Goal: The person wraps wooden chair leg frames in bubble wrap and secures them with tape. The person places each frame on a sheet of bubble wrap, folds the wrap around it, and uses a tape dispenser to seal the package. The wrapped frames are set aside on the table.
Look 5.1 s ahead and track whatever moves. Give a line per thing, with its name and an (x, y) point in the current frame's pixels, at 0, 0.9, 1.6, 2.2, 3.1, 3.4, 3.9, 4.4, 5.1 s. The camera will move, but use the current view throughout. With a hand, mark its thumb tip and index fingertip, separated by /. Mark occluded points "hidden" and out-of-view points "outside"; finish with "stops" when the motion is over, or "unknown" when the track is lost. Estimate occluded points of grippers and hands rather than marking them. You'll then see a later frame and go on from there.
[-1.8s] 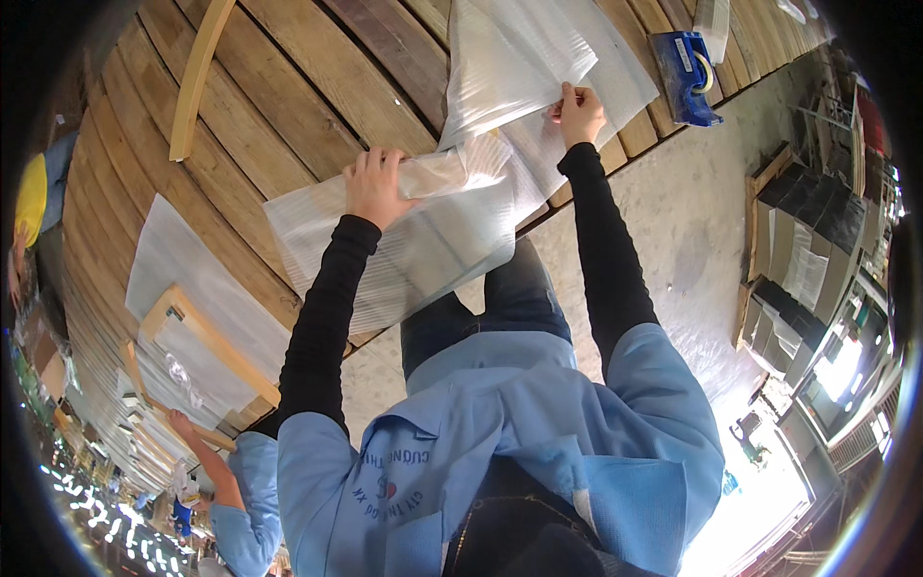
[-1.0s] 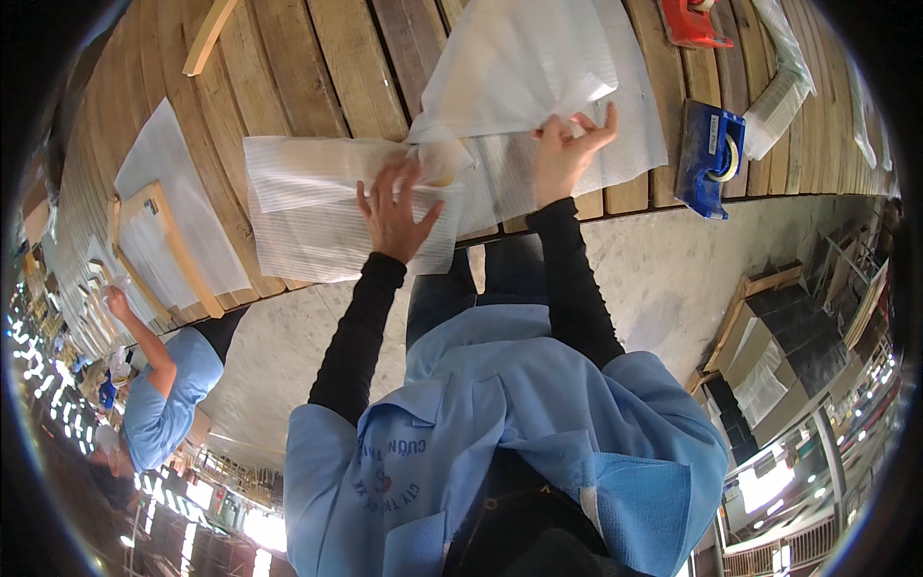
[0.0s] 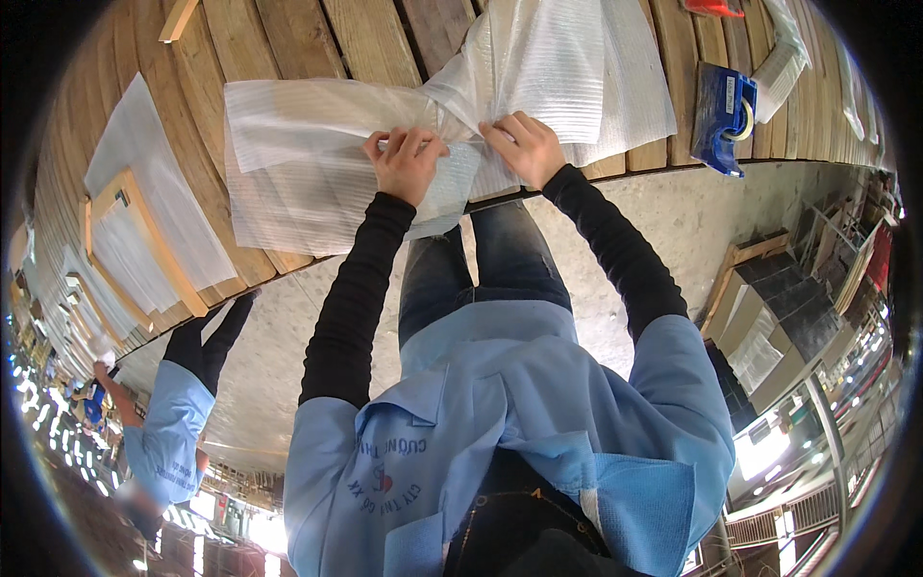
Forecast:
L-shaped wooden leg frame with metal bracket: (179, 19) hidden outside (535, 8) (431, 112) (440, 111) (393, 118) (393, 118) (467, 74)
translucent bubble wrap sheet: (339, 162) (326, 144) (325, 160) (318, 159) (329, 176) (337, 174) (331, 174) (332, 152) (312, 73)
translucent bubble wrap sheet: (562, 79) (579, 63) stops
left hand: (436, 146)/(442, 140) (455, 152)/(478, 134) (459, 160)/(470, 136) (456, 169)/(466, 130) (467, 182)/(468, 136) (480, 172)/(478, 130) (362, 254)/(344, 227) (290, 178)/(300, 164) (301, 113)/(310, 117)

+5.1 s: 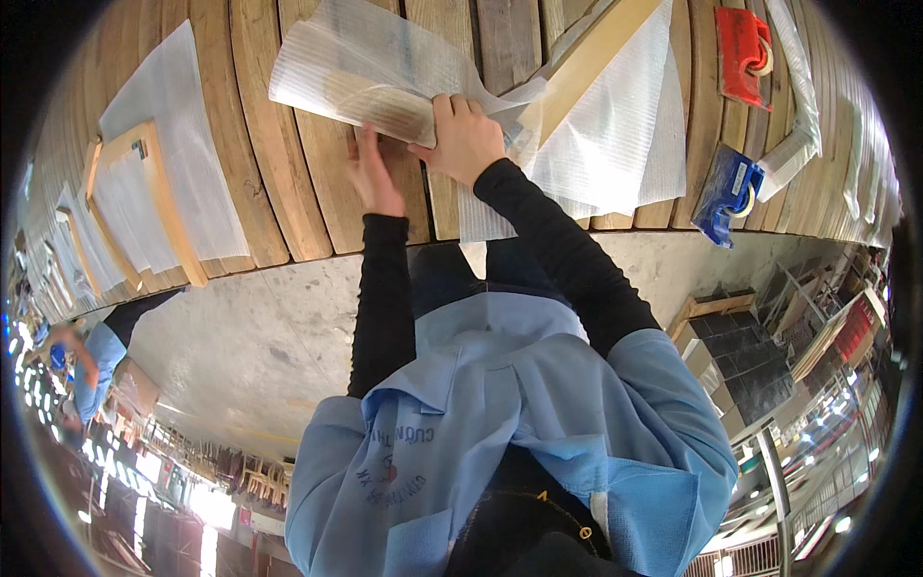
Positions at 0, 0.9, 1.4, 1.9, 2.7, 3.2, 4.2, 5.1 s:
L-shaped wooden leg frame with metal bracket: (522, 123) (557, 115) (537, 119) (498, 106) (505, 106) (527, 150) (566, 150) (527, 149)
wrap-covered wooden leg frame: (555, 61) (594, 70) (590, 64) (570, 55) (568, 53) (627, 13) hidden outside
translucent bubble wrap sheet: (378, 79) (428, 232) (400, 236) (306, 205) (398, 240) (558, 233) (612, 212) (548, 225)
left hand: (362, 117)/(366, 122) (473, 173)/(435, 138) (467, 165)/(435, 135) (406, 166)/(379, 138) (428, 175)/(398, 148) (475, 173)/(447, 160) (501, 166)/(473, 155) (445, 193)/(399, 107)
right hand: (414, 148)/(441, 108) (492, 191)/(457, 144) (725, 50)/(765, 60) (708, 72)/(725, 86) (687, 88)/(678, 81) (412, 127)/(402, 137) (455, 169)/(444, 166) (356, 96)/(375, 133)

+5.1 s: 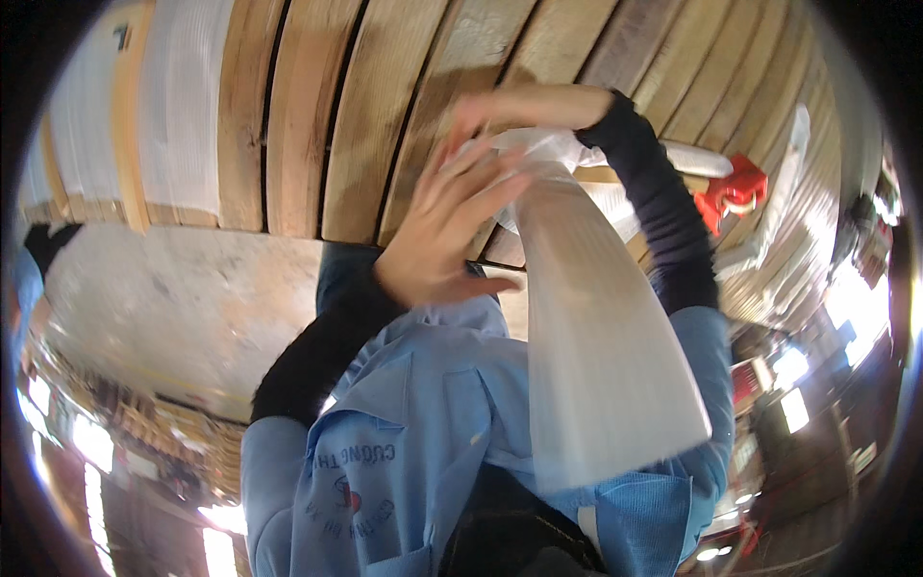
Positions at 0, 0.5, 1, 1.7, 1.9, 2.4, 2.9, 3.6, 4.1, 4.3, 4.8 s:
L-shaped wooden leg frame with metal bracket: (560, 216) (546, 138) (521, 107) (521, 107) (521, 107) (521, 107) (638, 99) (728, 248) (728, 248) (658, 161) (607, 133)
wrap-covered wooden leg frame: (692, 160) (654, 146) (611, 103) hidden hidden hidden hidden hidden hidden hidden hidden
translucent bubble wrap sheet: (598, 332) outside (394, 29) stops
translucent bubble wrap sheet: (613, 209) (550, 176) (588, 195) (620, 116) (610, 158) (598, 160) (587, 166) (636, 212) (592, 75) (626, 49) (587, 38)
left hand: (514, 262)/(528, 181) (506, 34)/(505, 3) (349, 64)/(333, 31) (550, 202)/(569, 174) (572, 266)/(594, 268) (633, 207)/(650, 176) (606, 112)/(614, 68) (539, 284)/(572, 243) (554, 120)/(566, 86) (563, 138)/(572, 88) (550, 69)/(519, 72)
right hand: (469, 125)/(448, 156) (571, 216)/(576, 234) (668, 182)/(674, 188) (687, 96)/(661, 82) (652, 107)/(641, 101) (683, 125)/(672, 127) (669, 117)/(660, 118) (669, 257)/(657, 258) outside outside (552, 82)/(561, 103)

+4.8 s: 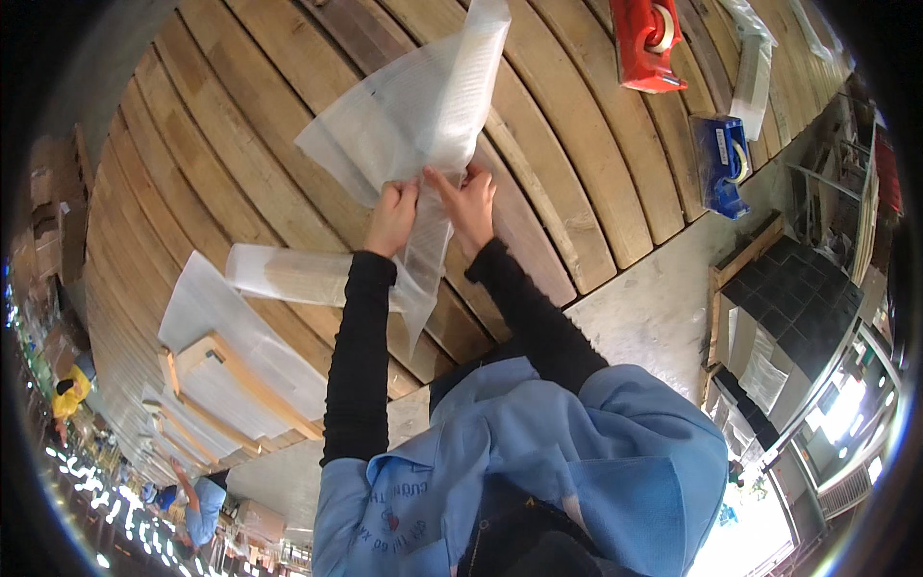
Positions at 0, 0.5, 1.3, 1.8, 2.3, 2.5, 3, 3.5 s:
L-shaped wooden leg frame with metal bracket: (430, 216) (420, 198) (431, 231) (405, 337) (219, 436) (197, 384) (196, 402) (362, 254)
translucent bubble wrap sheet: (293, 276) (293, 276) (293, 276) (312, 287) (309, 287) (308, 286) (305, 286) (313, 241)
translucent bubble wrap sheet: (411, 123) (397, 158) (419, 134) (400, 191) (186, 259) (174, 291) (219, 303) (327, 94)
left hand: (414, 177)/(413, 192) (470, 234)/(437, 198) (444, 162)/(435, 157) (390, 219)/(380, 197) (205, 306)/(220, 242) (179, 343)/(183, 281) (218, 293)/(225, 216) (382, 235)/(377, 146)
right hand: (423, 185)/(465, 169) (412, 181)/(470, 165) (452, 167)/(453, 182) (385, 235)/(439, 206) (274, 401)/(275, 320) (310, 293)/(289, 244) (231, 421)/(203, 351) (332, 326)/(395, 179)

